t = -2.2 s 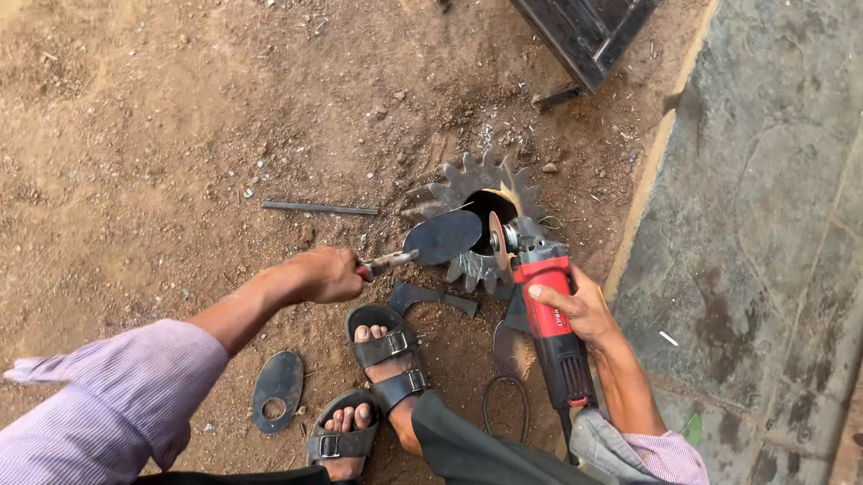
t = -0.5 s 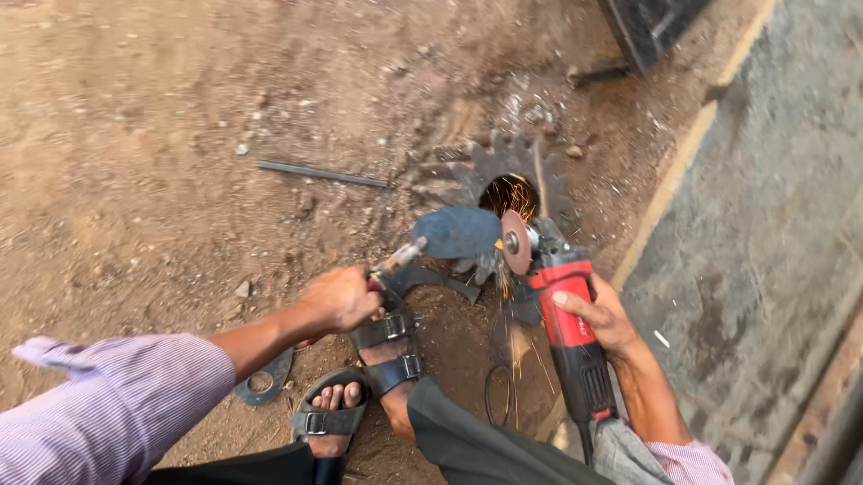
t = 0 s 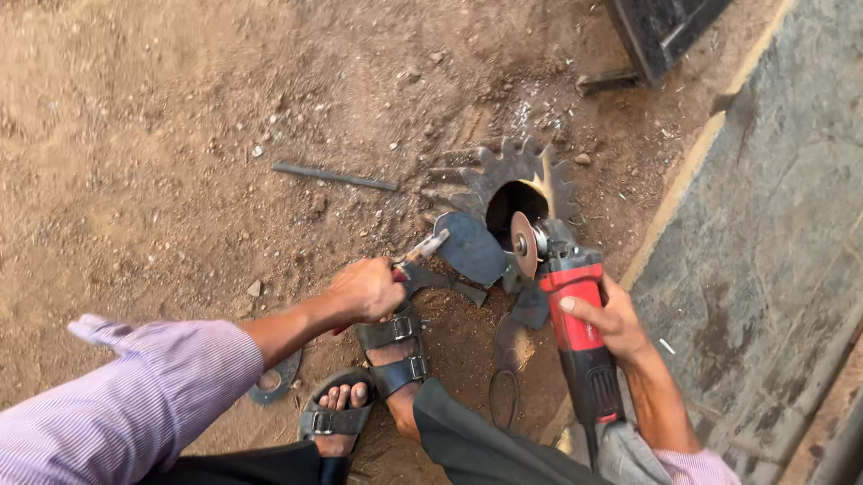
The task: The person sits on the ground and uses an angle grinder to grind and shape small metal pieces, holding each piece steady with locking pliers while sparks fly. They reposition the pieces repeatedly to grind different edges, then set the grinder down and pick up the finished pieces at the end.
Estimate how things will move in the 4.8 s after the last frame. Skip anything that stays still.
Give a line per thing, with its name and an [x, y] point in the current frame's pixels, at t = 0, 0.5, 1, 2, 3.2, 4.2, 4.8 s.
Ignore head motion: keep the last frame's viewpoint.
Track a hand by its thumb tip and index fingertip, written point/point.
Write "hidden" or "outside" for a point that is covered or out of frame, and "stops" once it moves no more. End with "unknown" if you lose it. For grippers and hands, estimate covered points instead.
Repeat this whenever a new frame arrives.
red and black angle grinder: [577, 310] [556, 292] [556, 330] [578, 385] [593, 371] stops
red-handled pliers: [406, 261] [410, 254] [398, 258] [406, 299] [422, 298] [396, 285] [404, 281]
left hand: [396, 289]/[385, 294] [399, 265]/[383, 257] [384, 276]/[371, 272] [394, 326]/[390, 311] [416, 324]/[407, 299] [385, 307]/[382, 293] [392, 298]/[378, 308]
right hand: [563, 304]/[564, 269] [533, 313]/[603, 239] [530, 343]/[596, 279] [552, 382]/[628, 350] [572, 363]/[638, 342] stops

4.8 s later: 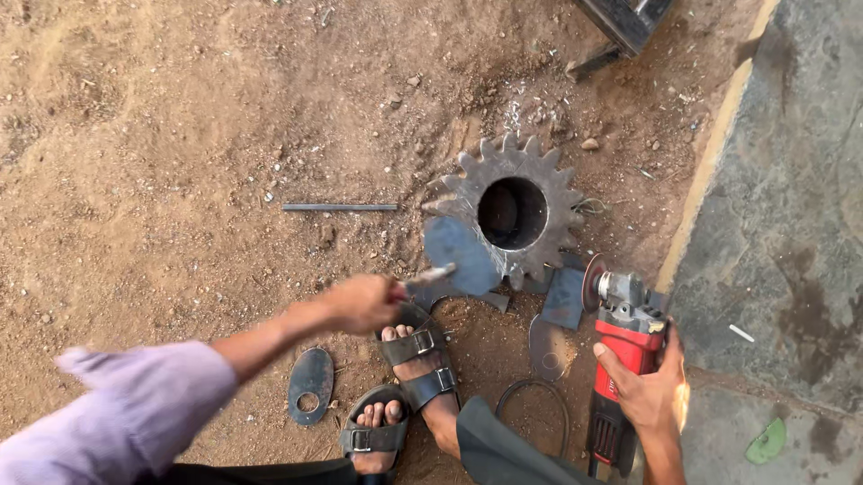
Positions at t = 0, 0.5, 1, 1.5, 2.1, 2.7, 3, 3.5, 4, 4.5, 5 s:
red and black angle grinder: [624, 354] [630, 362] [633, 366] [627, 347] [630, 356] [625, 358] [629, 362] [586, 305] [572, 296] [575, 283] [590, 253]
red-handled pliers: [406, 287] [395, 234] [373, 236] [390, 320] [380, 330] [403, 279] [380, 241] [392, 244] stops
solid oval metal plate: [461, 255] [458, 232] [453, 247] [453, 247] [451, 250] [458, 232] [449, 225] [464, 226] stops
left hand: [394, 304]/[385, 317] [377, 243]/[353, 250] [368, 258]/[352, 266] [395, 349]/[395, 338] [369, 371]/[384, 351] [385, 311]/[385, 302] [365, 252]/[351, 252] [378, 254]/[366, 259] [374, 261]/[371, 256] [367, 265]/[365, 267] [370, 266]/[375, 269]
right hand: [599, 347]/[670, 319] [607, 351]/[679, 327] [607, 360]/[678, 338] [601, 341]/[664, 317] [605, 349]/[661, 325] [600, 350]/[657, 326] [618, 346]/[626, 322] [576, 289]/[570, 271] [562, 278]/[557, 263] [560, 267]/[555, 253] [557, 244]/[553, 216]

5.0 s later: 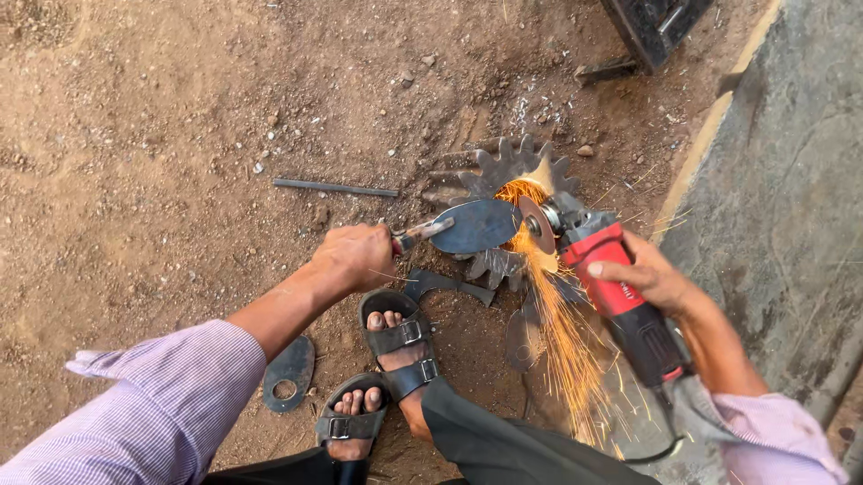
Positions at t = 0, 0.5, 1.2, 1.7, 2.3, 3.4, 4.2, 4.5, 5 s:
red and black angle grinder: [608, 273] [586, 296] [581, 297] [598, 280] [610, 250] [584, 296] [604, 262] [602, 249] [573, 299]
left hand: [383, 262]/[384, 263] [391, 268]/[384, 268] [394, 270]/[398, 264] [394, 262]/[391, 261] [392, 261]/[384, 268] [399, 276]/[388, 274] [398, 270]/[390, 268] [397, 265]/[393, 267] [405, 278]/[394, 273]
right hand: [582, 263]/[572, 231] [574, 276]/[559, 259] [570, 279]/[557, 263] [577, 269]/[568, 245] [577, 254]/[573, 221] [574, 282]/[559, 267] [577, 260]/[573, 226] [575, 254]/[576, 210] [566, 288]/[554, 271]

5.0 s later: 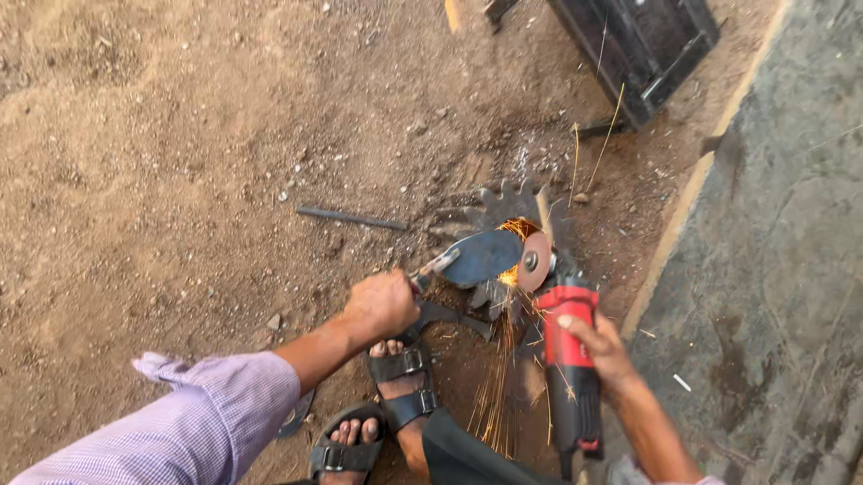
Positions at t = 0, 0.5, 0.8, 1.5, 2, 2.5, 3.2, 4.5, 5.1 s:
red and black angle grinder: [570, 330] [596, 366] [606, 402] [574, 344] [565, 335] [566, 313] [554, 327] [588, 396] [602, 392]
red-handled pliers: [421, 279] [420, 271] [425, 276] [421, 276] [407, 277] [402, 279] [411, 308] [395, 269] [442, 183]
solid oval metal plate: [481, 256] [495, 270] [499, 285] [490, 269] [469, 265] [471, 255] [461, 258] [462, 253] [499, 221]
left hand: [409, 305]/[399, 300] [406, 277]/[394, 268] [414, 282]/[395, 263] [408, 275]/[387, 260] [397, 283]/[374, 267] [393, 293]/[372, 280] [400, 322]/[390, 327] [380, 282]/[371, 286] [430, 199]/[431, 201]
right hand: [563, 319]/[552, 304] [602, 358]/[585, 341] [589, 395]/[643, 364] [550, 357]/[610, 303] [539, 347]/[600, 295] [541, 325]/[608, 270] [533, 344]/[590, 282] [563, 407]/[626, 351] [579, 392]/[647, 352]

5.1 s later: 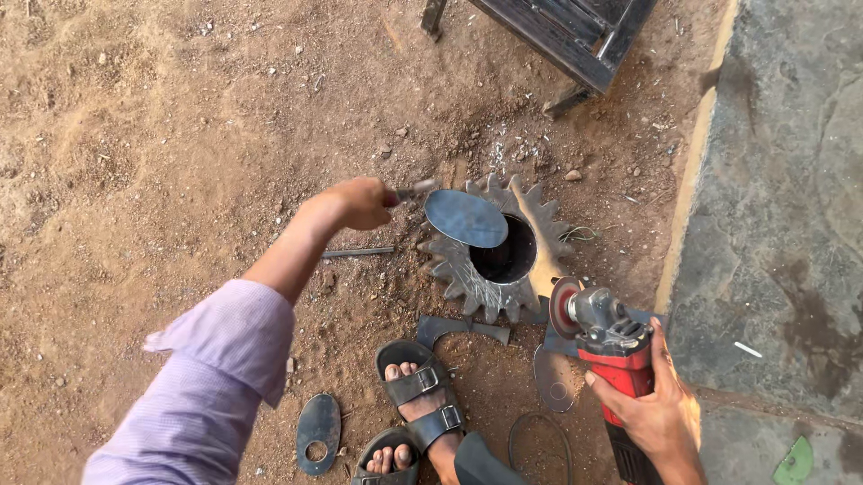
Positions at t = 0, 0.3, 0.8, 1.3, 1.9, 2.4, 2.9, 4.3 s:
red and black angle grinder: [620, 376] [626, 376] [622, 369] [631, 379] [630, 378] [625, 373] [538, 305] [553, 382]
red-handled pliers: [399, 195] [374, 263] [401, 256] [367, 298] [372, 294] [414, 314] [374, 308] [387, 317]
solid oval metal plate: [467, 218] [467, 218] [466, 218] [439, 266] [442, 252] [444, 256] [436, 278] [437, 267]
left hand: [388, 214]/[395, 215] [374, 292]/[375, 289] [402, 278]/[387, 285] [356, 303]/[346, 313] [377, 323]/[363, 328] [410, 332]/[393, 337] [350, 313]/[337, 322] [383, 331]/[370, 335]
right hand: [593, 380]/[664, 322] [599, 376]/[671, 321] [593, 371]/[666, 316] [602, 377]/[679, 329] [599, 381]/[669, 330] [597, 377]/[670, 324] [525, 331]/[559, 247] [538, 410]/[565, 318]

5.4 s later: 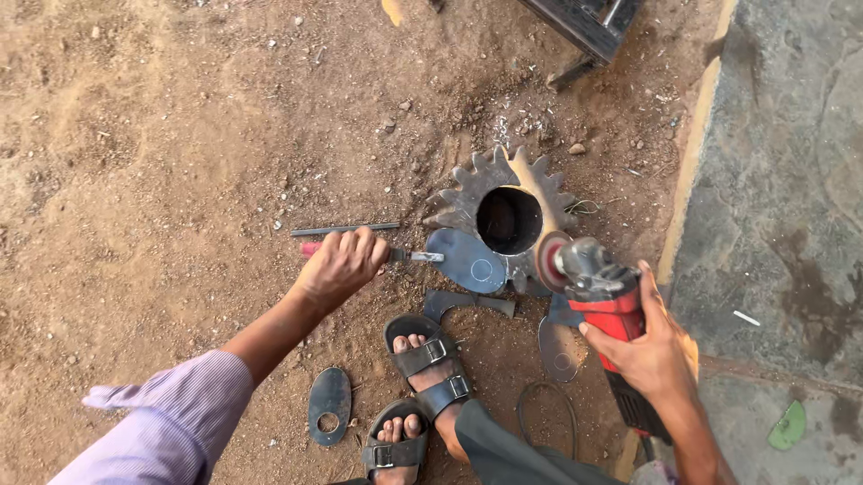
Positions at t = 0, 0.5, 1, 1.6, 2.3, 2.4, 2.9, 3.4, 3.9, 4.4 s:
red and black angle grinder: [611, 319] [527, 251] [547, 244] [534, 233] [571, 345] [576, 351] [551, 308] [603, 314] [609, 292] [630, 297]
red-handled pliers: [392, 253] [400, 234] [407, 226] [400, 223] [392, 246] [406, 250] [428, 254] [406, 243] [396, 233] [434, 258]
solid oval metal plate: [467, 260] [466, 258] [467, 251] [462, 247] [462, 251] [471, 247] [467, 244] [476, 245] [475, 241] [504, 243]
left hand: [368, 250]/[370, 236] [379, 227]/[383, 213] [380, 211]/[388, 200] [375, 212]/[381, 200] [356, 242]/[360, 230] [361, 250]/[366, 241] [385, 251]/[384, 248] [368, 238]/[372, 229] [357, 227]/[367, 222] [401, 268]/[402, 255]
right hand: [581, 329]/[648, 260] [521, 285]/[534, 191] [535, 281]/[550, 185] [529, 269]/[532, 175] [563, 381]/[570, 288] [562, 383]/[574, 291] [543, 340]/[551, 259] [579, 340]/[611, 261] [582, 311]/[633, 231] [601, 302]/[671, 247]

